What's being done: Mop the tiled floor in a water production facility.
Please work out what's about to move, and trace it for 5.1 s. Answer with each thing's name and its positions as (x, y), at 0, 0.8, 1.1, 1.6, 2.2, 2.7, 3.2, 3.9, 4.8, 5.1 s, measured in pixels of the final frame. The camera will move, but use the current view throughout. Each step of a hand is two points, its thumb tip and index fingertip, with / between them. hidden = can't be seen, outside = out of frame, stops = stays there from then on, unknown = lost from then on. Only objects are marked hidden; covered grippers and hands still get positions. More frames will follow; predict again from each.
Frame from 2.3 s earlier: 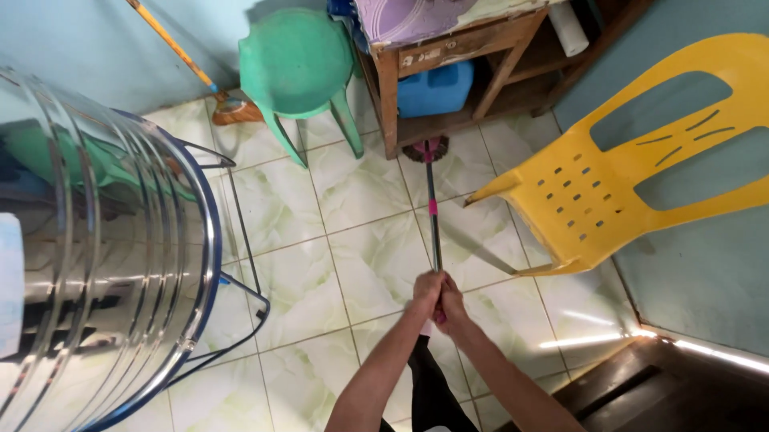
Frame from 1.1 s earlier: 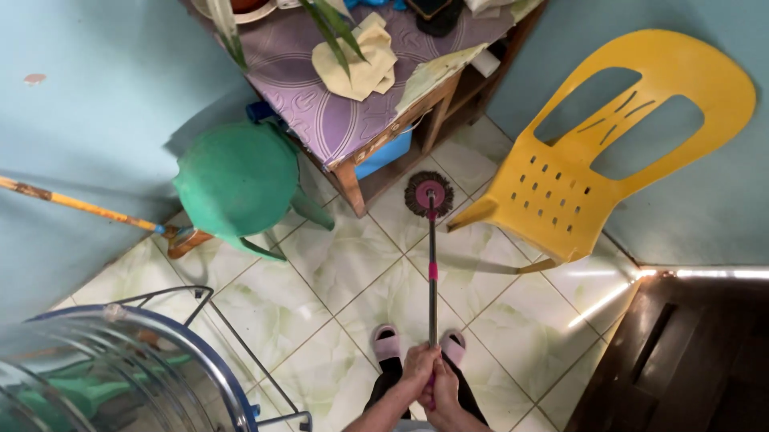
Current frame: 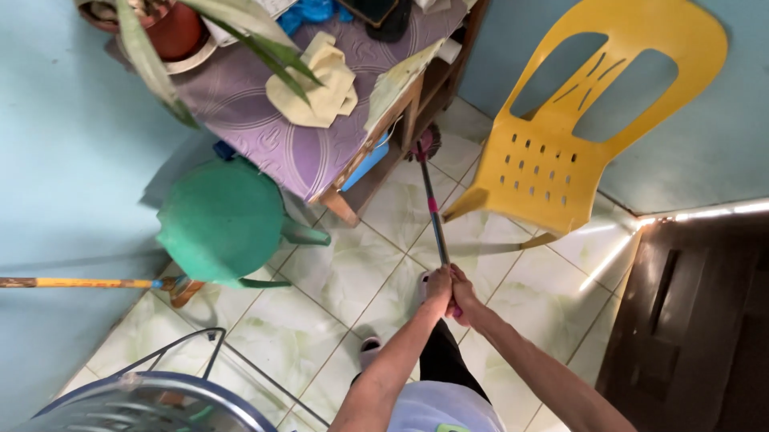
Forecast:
spin mop with pink head and grip: (433, 205) (411, 371) outside outside outside outside (309, 349) outside outside (405, 405)
left hand: (446, 264)/(450, 277) (454, 428)/outside outside outside outside outside outside/(378, 419) outside (410, 420)/(384, 392) (480, 357)/(449, 352)
right hand: (451, 270)/(447, 261) outside outside outside outside outside (359, 388)/(358, 373) outside (398, 408)/(389, 394) (473, 356)/(466, 352)

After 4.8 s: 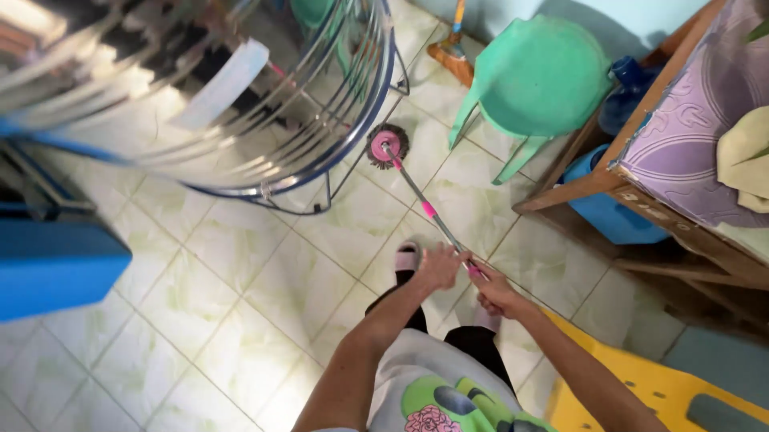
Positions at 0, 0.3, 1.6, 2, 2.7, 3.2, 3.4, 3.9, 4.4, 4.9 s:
spin mop with pink head and grip: (429, 210) (449, 278) (436, 339) (322, 365) (179, 392) (102, 353) (56, 330) (11, 285) (4, 293) (78, 347)
left hand: (448, 285)/(467, 258) (513, 351)/(508, 319) (513, 345)/(506, 333) (384, 354)/(360, 349) (232, 388)/(243, 382) (155, 348)/(163, 350) (108, 333)/(119, 332) (57, 293)/(71, 294) (54, 313)/(64, 309) (106, 399)/(121, 388)
right hand: (471, 274)/(470, 263) (528, 346)/(519, 337) (525, 355)/(515, 345) (388, 367)/(384, 357) (233, 396)/(232, 399) (139, 363)/(142, 372) (93, 340)/(99, 350) (24, 301)/(31, 311) (27, 323)/(27, 323) (65, 414)/(58, 418)

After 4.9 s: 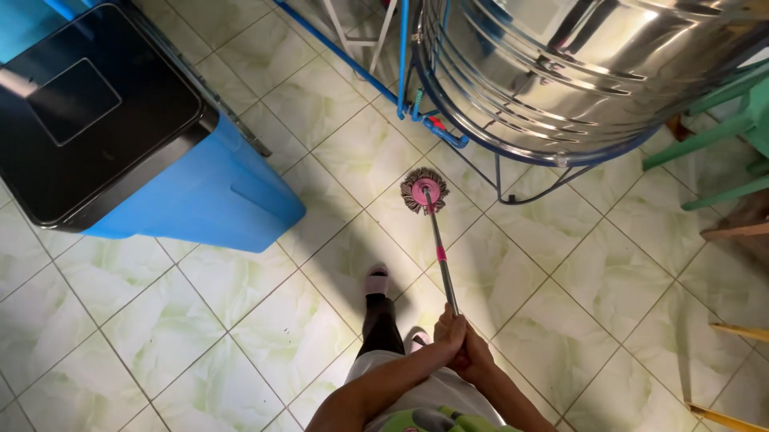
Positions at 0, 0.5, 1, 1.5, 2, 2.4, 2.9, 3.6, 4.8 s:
spin mop with pink head and grip: (441, 254) (447, 193) (430, 194) (380, 329) (320, 357) (215, 373) (155, 365) (146, 336) (119, 393)
left hand: (461, 317)/(453, 311) (448, 250)/(447, 253) (423, 250)/(419, 250) (348, 382)/(352, 362) (276, 392)/(274, 396) (139, 431)/outside outside (87, 402)/(83, 409) outside
right hand: (461, 318)/(450, 322) (444, 252)/(438, 249) (419, 249)/(415, 244) (328, 395)/(328, 384) (287, 386)/(278, 387) (188, 389)/(177, 399) (135, 391)/(130, 396) (126, 367)/(143, 358) (105, 412)/(142, 397)

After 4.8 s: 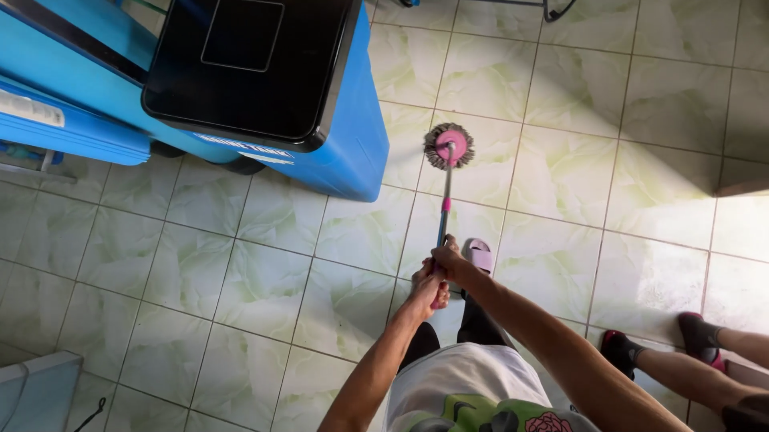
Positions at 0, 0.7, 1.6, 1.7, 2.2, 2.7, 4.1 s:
spin mop with pink head and grip: (446, 205) (500, 210) (583, 15) (585, 7) outside outside outside
left hand: (445, 269)/(441, 271) (482, 271)/(478, 258) (556, 68)/(557, 62) (557, 61)/(560, 55) outside outside outside
right hand: (435, 251)/(446, 234) (474, 257)/(478, 253) (560, 60)/(553, 66) (561, 46)/(555, 50) outside outside outside

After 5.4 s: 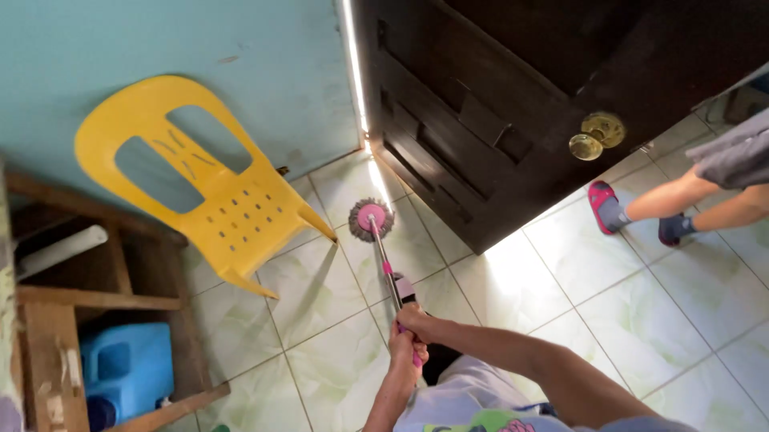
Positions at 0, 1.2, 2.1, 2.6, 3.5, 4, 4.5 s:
spin mop with pink head and grip: (387, 268) (387, 194) (388, 97) (375, 126) (361, 266) (325, 184) (374, 295)
left hand: (414, 332)/(401, 311) (393, 266)/(384, 244) (403, 139)/(396, 135) (386, 168)/(387, 167) (394, 321)/(393, 315) (360, 206)/(358, 207) (418, 349)/(417, 343)
right hand: (403, 316)/(401, 322) (389, 245)/(392, 251) (391, 141)/(399, 147) (382, 165)/(387, 169) (390, 309)/(392, 311) (348, 206)/(358, 209) (408, 324)/(411, 325)

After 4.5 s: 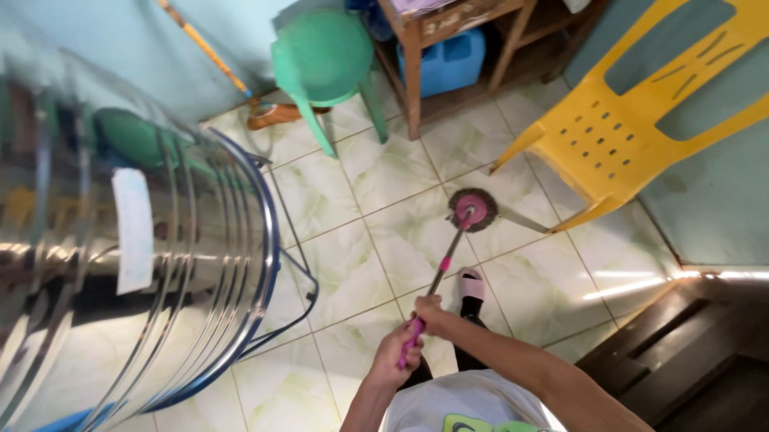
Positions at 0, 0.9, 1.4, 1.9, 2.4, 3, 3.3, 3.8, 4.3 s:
spin mop with pink head and grip: (445, 264) (447, 162) (474, 138) (399, 244) (415, 252) (478, 167) (439, 142) (371, 113) (419, 141)
left hand: (414, 325)/(418, 321) (443, 211)/(442, 203) (486, 186)/(478, 179) (440, 288)/(439, 282) (460, 267)/(465, 270) (531, 170)/(537, 173) (488, 147)/(493, 149) (414, 112)/(424, 114) (478, 128)/(491, 126)
right hand: (420, 299)/(419, 302) (438, 199)/(435, 207) (475, 180)/(474, 184) (420, 276)/(421, 277) (472, 260)/(475, 267) (542, 163)/(544, 172) (495, 142)/(486, 148) (411, 115)/(411, 123) (484, 116)/(475, 126)

